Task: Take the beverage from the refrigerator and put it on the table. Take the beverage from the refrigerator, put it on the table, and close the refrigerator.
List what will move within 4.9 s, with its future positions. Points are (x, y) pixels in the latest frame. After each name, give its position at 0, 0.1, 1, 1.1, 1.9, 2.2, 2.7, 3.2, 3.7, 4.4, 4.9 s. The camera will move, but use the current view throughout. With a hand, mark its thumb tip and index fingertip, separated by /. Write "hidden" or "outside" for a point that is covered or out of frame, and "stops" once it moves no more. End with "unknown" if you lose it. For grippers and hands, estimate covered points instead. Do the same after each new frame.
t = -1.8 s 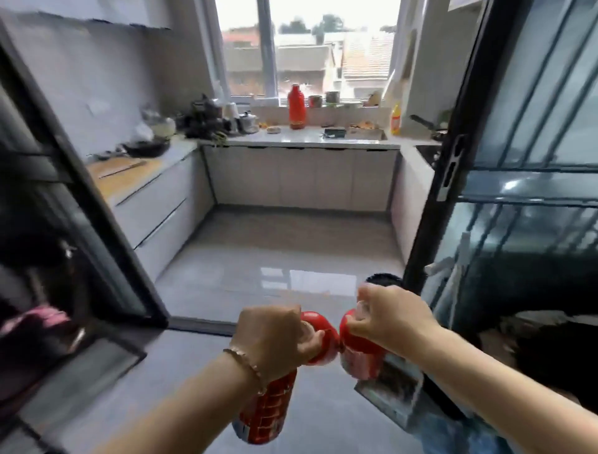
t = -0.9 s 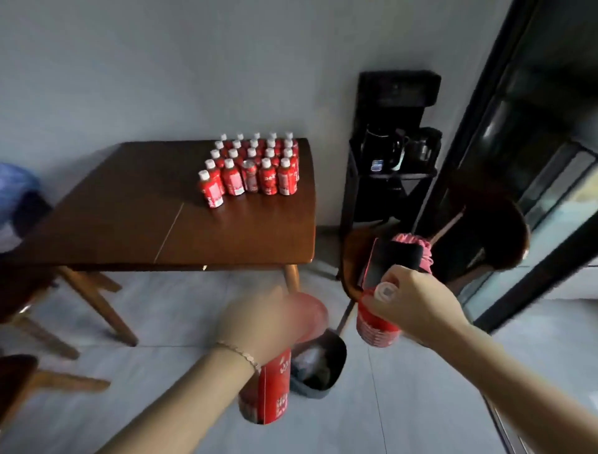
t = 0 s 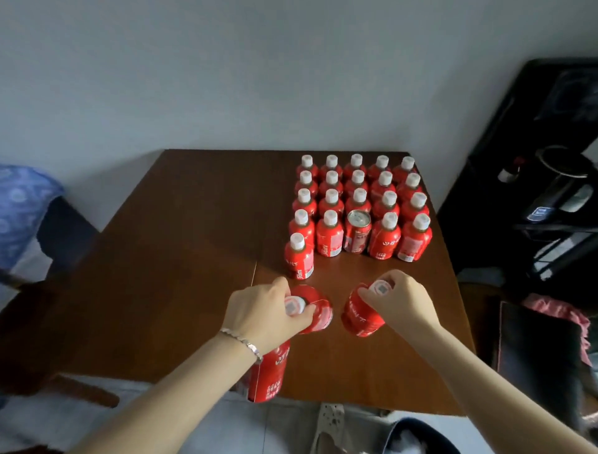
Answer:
red drink bottle with white cap: (364, 310) (357, 288) (325, 252) (325, 252) (325, 252) (325, 252) (325, 252) (325, 252) (325, 252) hidden hidden
red drink bottle with white cap: (311, 310) (308, 291) (295, 248) (300, 250) (390, 251) (389, 258) (387, 259) (387, 259) (387, 259) hidden hidden
red drink bottle with white cap: (267, 369) (266, 350) (255, 288) (258, 289) (364, 251) (360, 256) (355, 254) (355, 254) (355, 254) hidden hidden
left hand: (318, 296)/(291, 284) (314, 279)/(289, 268) (306, 251)/(293, 244) (312, 254)/(300, 246) (367, 252)/(364, 234) (353, 284)/(356, 249) (327, 243)/(324, 210) (301, 269)/(296, 267) (418, 369)/(411, 376) unknown
right hand: (358, 285)/(374, 285) (346, 266)/(362, 266) (323, 252)/(316, 253) (314, 269)/(316, 250) (369, 261)/(394, 245) (376, 273)/(400, 256) (363, 281)/(364, 274) (341, 277)/(341, 270) outside unknown

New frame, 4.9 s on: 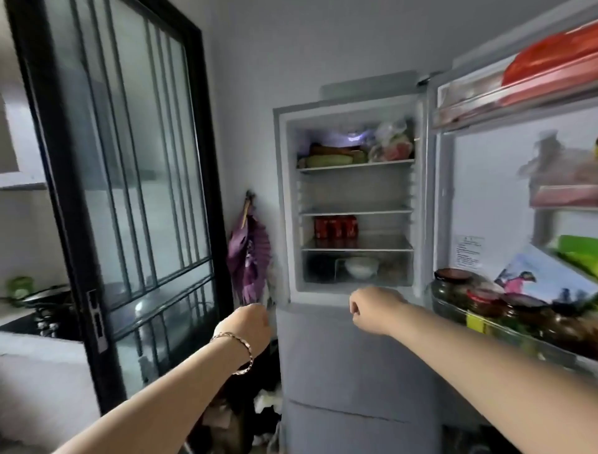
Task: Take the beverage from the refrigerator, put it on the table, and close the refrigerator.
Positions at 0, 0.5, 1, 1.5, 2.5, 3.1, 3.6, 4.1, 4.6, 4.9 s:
red drink bottle with white cap: (350, 227) (350, 227) (350, 227) (352, 223) (329, 235) (327, 234) (324, 238) (310, 253) (305, 254) (303, 254)
red drink bottle with white cap: (335, 227) (335, 227) (335, 227) (335, 227) (335, 227) (337, 226) (333, 230) (325, 243) (322, 246) (321, 248)
left hand: (263, 324)/(265, 330) (323, 249)/(326, 249) (331, 232)/(331, 229) (337, 237)/(337, 235) (335, 217)/(329, 221) (331, 217)/(327, 219) (321, 217)/(322, 221) (330, 228)/(318, 230) (324, 228)/(312, 232) (323, 230)/(311, 233)
right hand: (360, 316)/(355, 320) (373, 250)/(371, 253) (351, 235)/(351, 236) (339, 232)/(356, 223) (324, 242)/(322, 230) (327, 227)/(341, 224) (322, 236)/(330, 228) (320, 253)/(319, 234) (321, 235)/(331, 230) (318, 232)/(329, 228)

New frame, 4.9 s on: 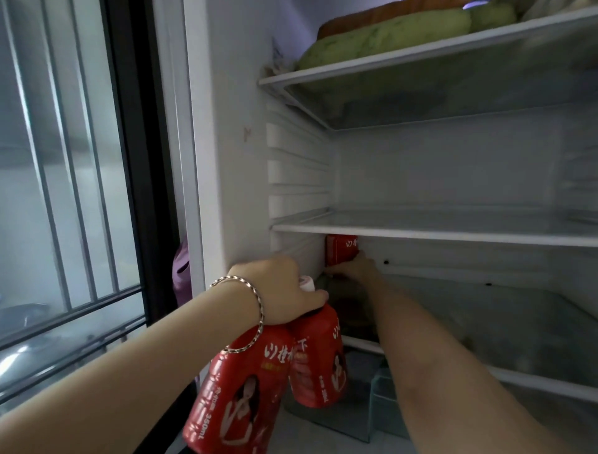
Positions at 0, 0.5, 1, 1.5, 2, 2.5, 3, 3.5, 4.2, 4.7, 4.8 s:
red drink bottle with white cap: (241, 388) (239, 392) (236, 401) (246, 432) (278, 436) outside hidden hidden hidden hidden hidden
red drink bottle with white cap: (318, 352) (313, 349) (320, 348) (330, 371) (359, 379) (336, 447) hidden hidden hidden hidden hidden
red drink bottle with white cap: (342, 253) (331, 253) (392, 244) (448, 260) (508, 276) hidden hidden hidden hidden hidden hidden
left hand: (331, 289)/(290, 295) (328, 290)/(288, 296) (339, 289)/(293, 294) (347, 310)/(302, 314) (375, 321)/(331, 321) (367, 388)/(340, 360) unknown
right hand: (325, 271)/(354, 259) (314, 275)/(331, 267) (341, 319)/(363, 291) (389, 241)/(397, 254) (467, 280)/(470, 299) (422, 299)/(445, 307) outside unknown

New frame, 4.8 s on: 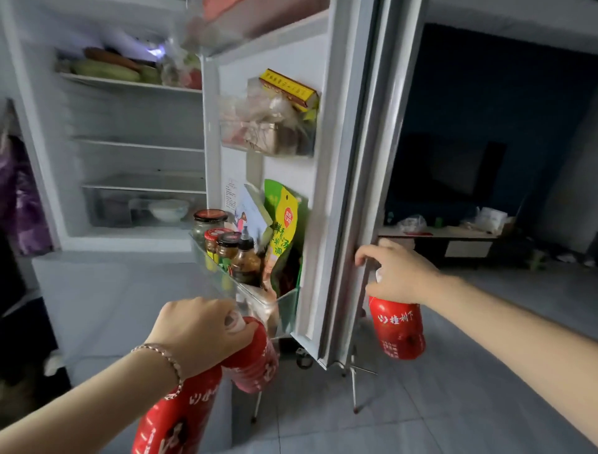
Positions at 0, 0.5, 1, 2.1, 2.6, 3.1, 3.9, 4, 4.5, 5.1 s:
red drink bottle with white cap: (176, 412) outside outside outside outside outside hidden hidden hidden hidden
red drink bottle with white cap: (250, 354) (119, 409) outside outside outside outside hidden hidden hidden hidden
red drink bottle with white cap: (396, 321) (221, 373) outside outside outside outside hidden hidden hidden hidden
refrigerator door with magnets and shelves: (304, 168) (190, 185) (90, 144) (54, 122) (37, 122) (37, 122) hidden hidden hidden hidden
left hand: (263, 314)/(230, 321) (127, 358)/(79, 378) outside outside outside outside unknown
right hand: (363, 283)/(353, 264) (190, 310)/(163, 294) outside outside/(0, 181) outside outside unknown

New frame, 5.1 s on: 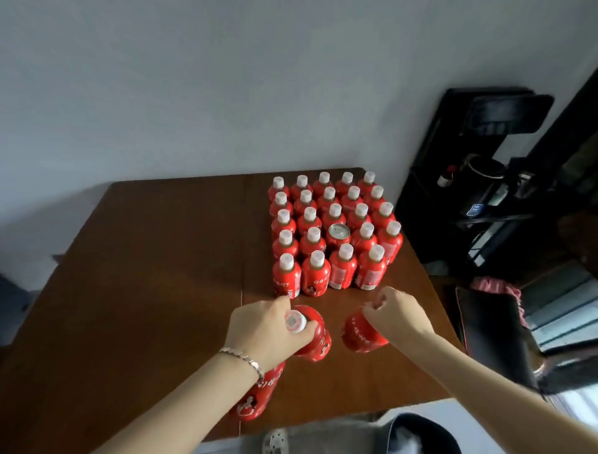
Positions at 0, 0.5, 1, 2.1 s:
red drink bottle with white cap: (259, 389) (313, 311) (335, 291) (289, 296)
red drink bottle with white cap: (309, 333) (353, 283) (365, 264) (327, 294)
red drink bottle with white cap: (366, 329) (409, 279) (400, 255) (397, 254)
left hand: (322, 309)/(294, 311) (364, 278)/(339, 275) (373, 268)/(349, 262) (302, 302)/(276, 285)
right hand: (369, 298)/(379, 306) (413, 269)/(420, 275) (413, 243)/(405, 260) (311, 308)/(331, 285)

